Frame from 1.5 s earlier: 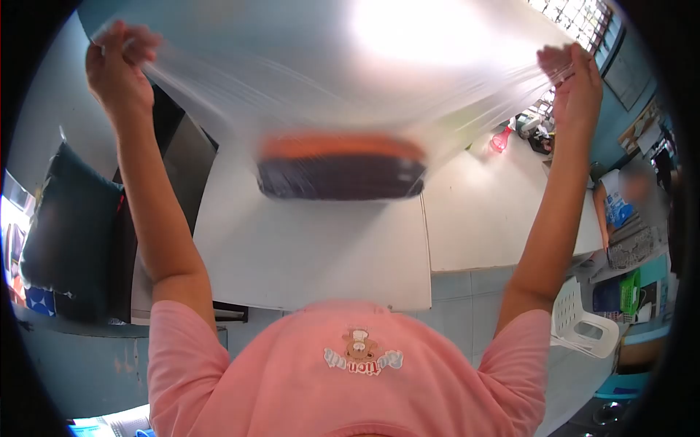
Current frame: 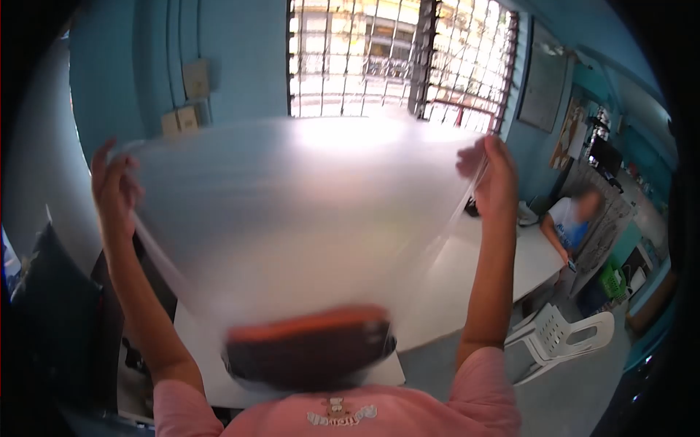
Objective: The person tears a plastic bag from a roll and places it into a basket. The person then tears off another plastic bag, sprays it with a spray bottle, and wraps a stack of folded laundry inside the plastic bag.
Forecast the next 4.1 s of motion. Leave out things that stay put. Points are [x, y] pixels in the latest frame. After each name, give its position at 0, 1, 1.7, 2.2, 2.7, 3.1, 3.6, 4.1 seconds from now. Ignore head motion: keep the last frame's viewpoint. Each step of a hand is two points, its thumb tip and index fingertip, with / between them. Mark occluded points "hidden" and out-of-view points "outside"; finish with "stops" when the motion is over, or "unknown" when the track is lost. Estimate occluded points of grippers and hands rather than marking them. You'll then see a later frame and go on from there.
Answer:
clear plastic bag: [306, 246] [292, 236] [283, 236] [285, 277] [299, 300] [302, 301] [289, 274] [295, 267]
stack of folded orange and navy laundry: [310, 347] [297, 311] [293, 287] [287, 286] [300, 303] [301, 304] [294, 284] [299, 275]
left hand: [119, 153]/[115, 138] [191, 134]/[190, 130] [203, 179]/[202, 175] [199, 304]/[202, 306] [244, 347]/[241, 335] [242, 345]/[241, 331] [224, 268]/[223, 264] [242, 239]/[240, 238]
right hand: [492, 139]/[479, 142] [374, 114]/[371, 115] [358, 152]/[356, 155] [386, 290]/[384, 285] [370, 335]/[367, 327] [367, 338]/[367, 327] [368, 251]/[369, 253] [344, 226]/[346, 228]

